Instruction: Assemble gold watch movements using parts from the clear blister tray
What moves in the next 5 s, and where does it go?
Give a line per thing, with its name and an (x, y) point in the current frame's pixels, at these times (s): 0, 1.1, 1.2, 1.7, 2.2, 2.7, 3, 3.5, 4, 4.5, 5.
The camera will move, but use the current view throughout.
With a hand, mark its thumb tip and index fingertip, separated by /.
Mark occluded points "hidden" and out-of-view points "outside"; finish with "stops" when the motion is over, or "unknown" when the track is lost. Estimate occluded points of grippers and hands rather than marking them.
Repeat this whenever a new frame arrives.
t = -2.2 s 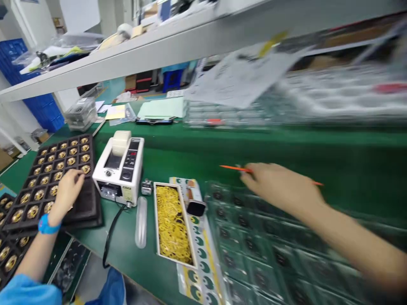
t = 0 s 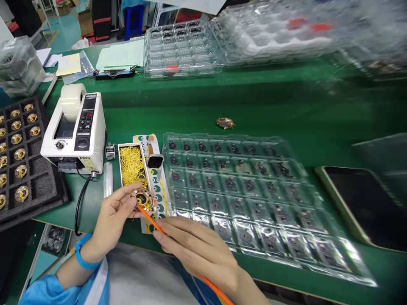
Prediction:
orange stick tool: (184, 258) outside (222, 303) (163, 282) (158, 243) (148, 202) (277, 239) (301, 244) (228, 276) (240, 287) (209, 247)
gold watch case: (142, 199) (117, 246) (115, 250) (118, 247) (140, 241) (137, 250) (203, 258) (207, 255) (182, 248) (170, 253) (164, 244)
small dark round watch part: hidden hidden hidden hidden hidden hidden hidden (280, 238) (185, 254) (180, 247) (163, 238)
left hand: (139, 197)/(143, 184) (133, 238)/(131, 212) (131, 240)/(129, 217) (134, 228)/(133, 223) (135, 231)/(141, 215) (127, 230)/(130, 217) (184, 244)/(193, 233) (187, 244)/(192, 228) (184, 251)/(177, 261) (163, 247)/(168, 232) (154, 244)/(157, 216)
right hand: (164, 237)/(150, 237) (193, 271)/(168, 267) (193, 271)/(159, 260) (141, 245)/(133, 245) (144, 227)/(142, 234) (157, 205)/(151, 206) (260, 233)/(247, 229) (281, 239)/(284, 245) (189, 255)/(188, 239) (187, 250)/(180, 253) (170, 236)/(169, 246)

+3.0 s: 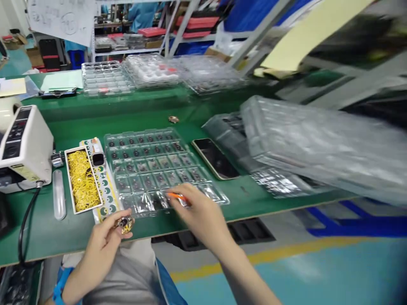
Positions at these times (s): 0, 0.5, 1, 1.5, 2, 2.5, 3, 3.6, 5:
orange stick tool: (178, 197) (194, 197) (147, 233) (150, 236) (133, 214) (129, 217) (120, 223) (107, 230) (119, 241)
gold watch case: (125, 224) (122, 219) (111, 219) (101, 226) (99, 222) (98, 224) (94, 223) (90, 222) (93, 238)
small dark round watch part: hidden (185, 197) (121, 231) (115, 225) (103, 224) (99, 225) hidden hidden hidden
left hand: (123, 224)/(130, 213) (122, 222)/(125, 207) (117, 227)/(119, 242) (101, 231)/(106, 216) (97, 233)/(99, 207) (98, 235)/(99, 208) (97, 224)/(97, 214) (94, 225)/(97, 222) (96, 239)/(100, 225)
right hand: (170, 196)/(165, 197) (184, 198)/(189, 202) (124, 231)/(120, 216) (121, 226)/(113, 230) (107, 219)/(109, 230) (105, 220)/(105, 231) (102, 219)/(102, 228) (99, 219)/(97, 226) (101, 238)/(94, 237)

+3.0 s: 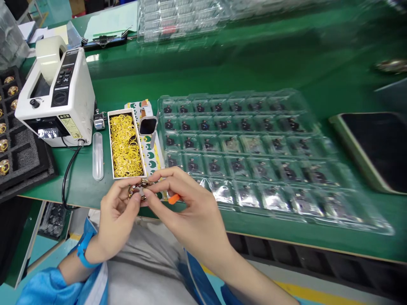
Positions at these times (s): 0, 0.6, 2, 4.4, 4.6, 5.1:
orange stick tool: (174, 199) (155, 202) (173, 218) (188, 198) (190, 189) (191, 187)
gold watch case: (138, 191) (132, 188) (134, 204) (152, 196) (156, 191) (157, 192)
left hand: (143, 192)/(142, 182) (135, 192)/(140, 190) (136, 206)/(142, 194) (77, 136)/(80, 152) (94, 152)/(97, 167) (83, 146)/(86, 170)
right hand: (147, 189)/(147, 198) (145, 188)/(142, 194) (147, 208)/(137, 204) (166, 197)/(155, 204) (174, 193)/(163, 204) (174, 191)/(162, 202)

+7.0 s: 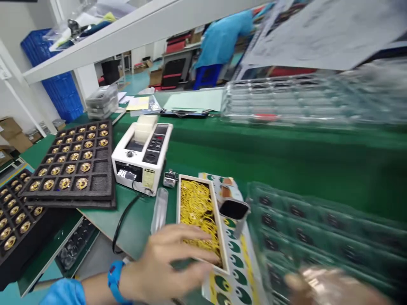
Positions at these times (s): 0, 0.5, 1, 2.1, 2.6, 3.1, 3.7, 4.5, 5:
orange stick tool: hidden hidden hidden outside hidden outside (247, 271) hidden hidden
gold watch case: (81, 183) (83, 185) (184, 245) (241, 283) (234, 296) (239, 303) (184, 250) (218, 271) (251, 304)
left hand: (209, 269)/(216, 258) (83, 183)/(81, 184) (179, 232)/(179, 225) (236, 278)/(230, 255) outside/(245, 295) outside/(252, 288) (186, 260)/(185, 236) (216, 276)/(205, 249) outside/(252, 283)

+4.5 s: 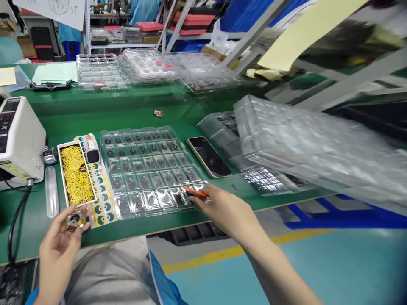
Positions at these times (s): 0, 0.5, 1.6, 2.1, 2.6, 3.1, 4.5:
orange stick tool: (195, 192) (201, 193) (124, 220) (116, 220) (108, 227) (97, 247) (91, 247)
gold watch case: (76, 220) (94, 224) (84, 229) (90, 229) (90, 226) (72, 231) (66, 238)
small dark round watch part: (191, 196) (190, 196) (93, 229) (91, 231) hidden hidden hidden
left hand: (81, 222)/(76, 206) (99, 231)/(97, 207) (86, 237)/(85, 209) (90, 240)/(91, 211) (93, 223)/(94, 214) (77, 229)/(75, 235) (71, 239)/(73, 224)
right hand: (192, 196)/(198, 203) (189, 195)/(194, 194) (97, 225)/(98, 232) (92, 223)/(94, 232) (95, 221)/(96, 220) (81, 227)/(77, 221) (73, 242)/(69, 235)

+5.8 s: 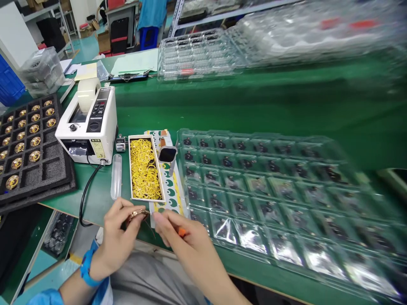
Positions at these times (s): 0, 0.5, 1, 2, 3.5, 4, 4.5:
orange stick tool: (182, 232) (204, 238) (234, 247) (215, 234) hidden hidden (211, 260)
gold watch case: (138, 215) (161, 224) (195, 236) (192, 237) hidden (203, 116) (203, 116)
gold watch case: (34, 156) (34, 156) (34, 156) (34, 156) (34, 156) (33, 160) (144, 207)
left hand: (140, 215)/(150, 210) (87, 165)/(93, 164) (100, 145)/(101, 155) (179, 232)/(172, 251) (54, 182)/(60, 178) (37, 155)/(30, 160) (138, 201)/(144, 194)

